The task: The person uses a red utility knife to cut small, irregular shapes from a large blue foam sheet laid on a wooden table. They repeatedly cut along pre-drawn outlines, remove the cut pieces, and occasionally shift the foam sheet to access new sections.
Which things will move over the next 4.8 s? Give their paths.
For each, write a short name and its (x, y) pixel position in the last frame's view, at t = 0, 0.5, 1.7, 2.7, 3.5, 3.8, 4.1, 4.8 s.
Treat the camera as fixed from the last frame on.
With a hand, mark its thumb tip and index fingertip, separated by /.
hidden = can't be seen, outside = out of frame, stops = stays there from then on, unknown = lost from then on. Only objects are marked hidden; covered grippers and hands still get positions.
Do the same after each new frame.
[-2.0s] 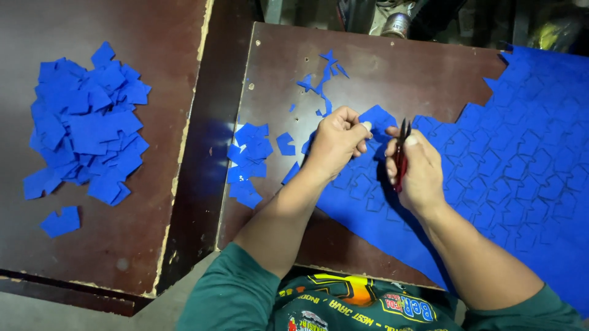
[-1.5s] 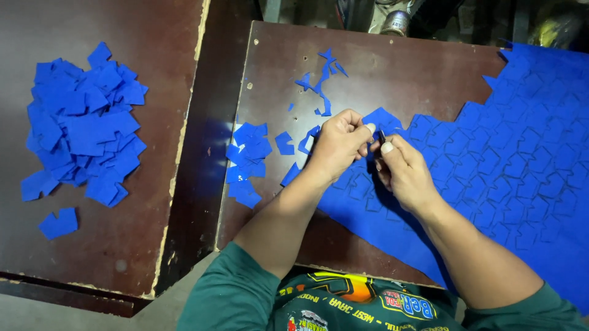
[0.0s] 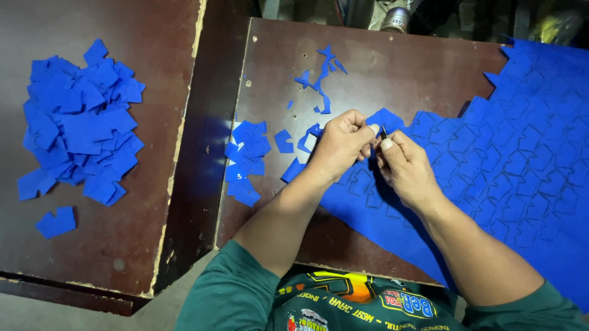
red-handled cutting snips: (384, 143) (402, 136) (386, 148) (390, 144) (402, 150) (387, 158) (384, 148) (383, 142)
left hand: (374, 131)/(374, 132) (378, 134)/(377, 131) (373, 121)/(370, 123) (372, 121)/(370, 123) (366, 124)/(369, 116) (364, 121)/(364, 120) (370, 121)/(370, 122) (376, 127)/(374, 130)
right hand: (385, 139)/(376, 149) (387, 141)/(390, 138) (388, 142)/(374, 144) (395, 138)/(382, 141) (408, 130)/(391, 123) (390, 143)/(373, 141) stops

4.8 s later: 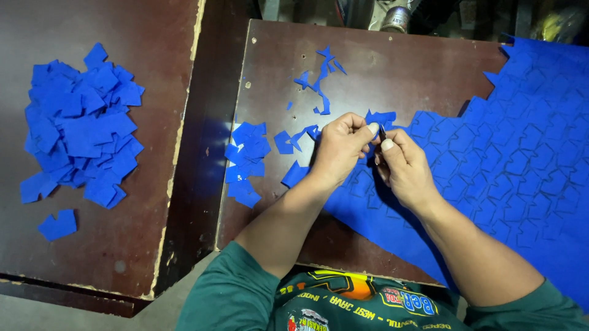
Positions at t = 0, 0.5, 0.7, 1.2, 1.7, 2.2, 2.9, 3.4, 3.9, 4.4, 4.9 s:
red-handled cutting snips: (383, 143) (384, 141) (384, 141) (386, 138) (403, 149) (410, 131) (399, 131) (420, 123) (422, 129) (404, 151) (386, 149)
large blue foam sheet: (501, 173) (501, 173) (501, 173) (500, 172) (501, 173) (501, 173) (504, 175) (512, 173) (518, 180) (514, 180) (514, 177)
left hand: (375, 127)/(374, 131) (376, 129)/(374, 134) (376, 130)/(375, 135) (379, 132)/(375, 136) (369, 139)/(371, 137) (351, 134)/(363, 126) (370, 138)/(377, 132) (378, 135)/(377, 131) (380, 135)/(382, 131) (369, 124)/(373, 123) (370, 123)/(372, 118)
right hand: (386, 140)/(373, 142) (386, 139)/(374, 142) (388, 139)/(375, 142) (389, 137)/(377, 142) (405, 133)/(394, 129) (392, 136)/(397, 123) (381, 140)/(385, 128) (393, 125)/(401, 121) (395, 133)/(401, 127) (411, 136)/(397, 114) (392, 137)/(376, 139)

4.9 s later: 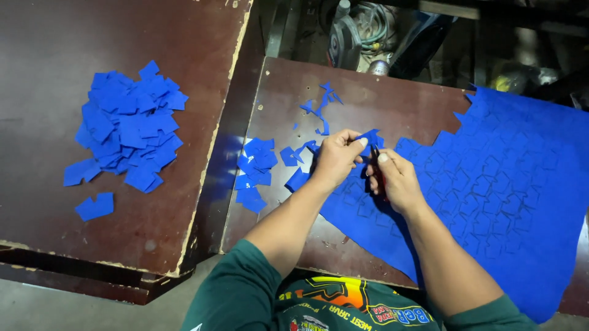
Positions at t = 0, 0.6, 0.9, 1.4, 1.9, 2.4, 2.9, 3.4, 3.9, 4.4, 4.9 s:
red-handled cutting snips: (377, 165) (375, 159) (375, 157) (377, 157) (376, 157) (376, 156) (376, 156) (377, 155) (389, 167) (387, 164) (407, 170)
jagged blue foam scrap: (371, 137) (373, 141) (374, 142) (373, 143) (373, 142) (373, 143) (373, 144) (374, 143) (331, 130) (323, 149) (323, 149)
left hand: (364, 143)/(365, 140) (365, 143)/(366, 144) (365, 146)/(367, 146) (366, 148)/(368, 149) (366, 146)/(368, 148) (369, 146)/(369, 149) (369, 148)/(369, 151) (369, 152)/(370, 155) (324, 130)/(327, 128) (352, 184)/(350, 166) (336, 180)/(341, 168)
right hand: (382, 155)/(369, 157) (379, 154)/(369, 161) (380, 154)/(370, 162) (380, 152)/(371, 164) (379, 153)/(370, 161) (379, 153)/(370, 159) (380, 153)/(372, 159) (379, 154)/(372, 161) (395, 150)/(381, 152) (392, 153)/(379, 153) (405, 176)/(412, 166)

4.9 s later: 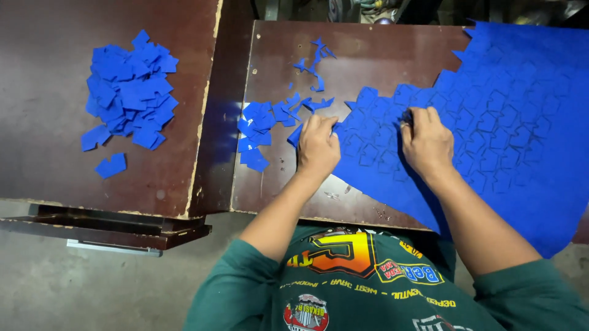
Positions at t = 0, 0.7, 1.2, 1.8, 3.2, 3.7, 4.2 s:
red-handled cutting snips: (406, 118) (399, 123) (420, 126) (421, 120) (441, 126) hidden hidden
large blue foam sheet: (474, 127) (474, 122) (479, 121) (473, 114) (486, 110) (454, 90) (440, 82)
left hand: (333, 134)/(337, 121) (358, 137)/(344, 118) (362, 140)/(355, 137) (357, 155)/(344, 143) (405, 166)/(403, 135) (411, 146)/(395, 110) (405, 145)/(392, 111)
right hand: (404, 125)/(410, 112) (399, 131)/(403, 117) (423, 131)/(428, 123) (421, 125)/(425, 112) (445, 131)/(442, 116) (455, 133)/(461, 115) (466, 116)/(464, 99)

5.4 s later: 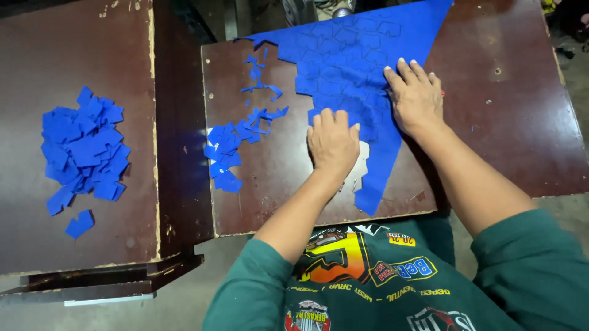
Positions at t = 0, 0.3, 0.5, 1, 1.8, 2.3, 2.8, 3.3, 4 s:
red-handled cutting snips: (441, 93) (444, 90) (441, 97) (433, 113) (432, 111) (395, 132) (397, 126) (399, 120) (400, 120)
large blue foam sheet: (359, 66) (362, 65) (362, 63) (363, 64) (369, 67) (370, 65) (372, 67) (382, 69) (378, 67)
left hand: (356, 128)/(343, 124) (348, 125)/(347, 129) (354, 122)/(345, 131) (356, 140)/(345, 141) (377, 135)/(367, 143) (372, 129)/(367, 142) (383, 141)/(376, 150) (342, 96)/(355, 125) (351, 112)/(335, 109)
right hand: (390, 88)/(388, 69) (398, 84)/(390, 67) (380, 96)/(381, 76) (383, 110)/(383, 89) (380, 107)/(378, 94) (401, 111)/(389, 107) (382, 104)/(404, 80) (387, 126)/(393, 97) (386, 126)/(397, 95)

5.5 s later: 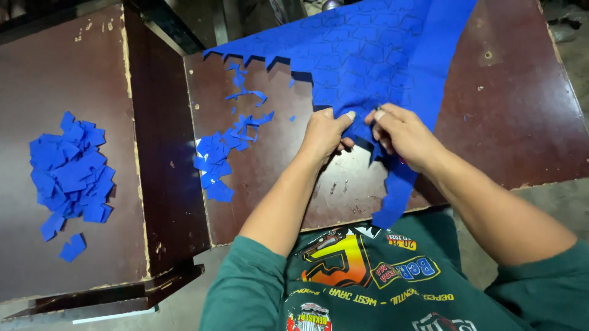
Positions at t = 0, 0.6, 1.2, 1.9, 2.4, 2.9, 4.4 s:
red-handled cutting snips: (379, 124) (389, 106) (376, 171) (374, 170) (372, 165) (369, 154) (369, 142)
left hand: (354, 114)/(352, 121) (355, 128)/(353, 135) (354, 124)/(355, 133) (355, 121)/(357, 127) stops
right hand: (378, 114)/(368, 120) (391, 109)/(389, 105) (368, 149)/(358, 152) (369, 147)/(356, 149) (367, 142)/(355, 159) (363, 142)/(354, 160) (368, 141)/(357, 143)

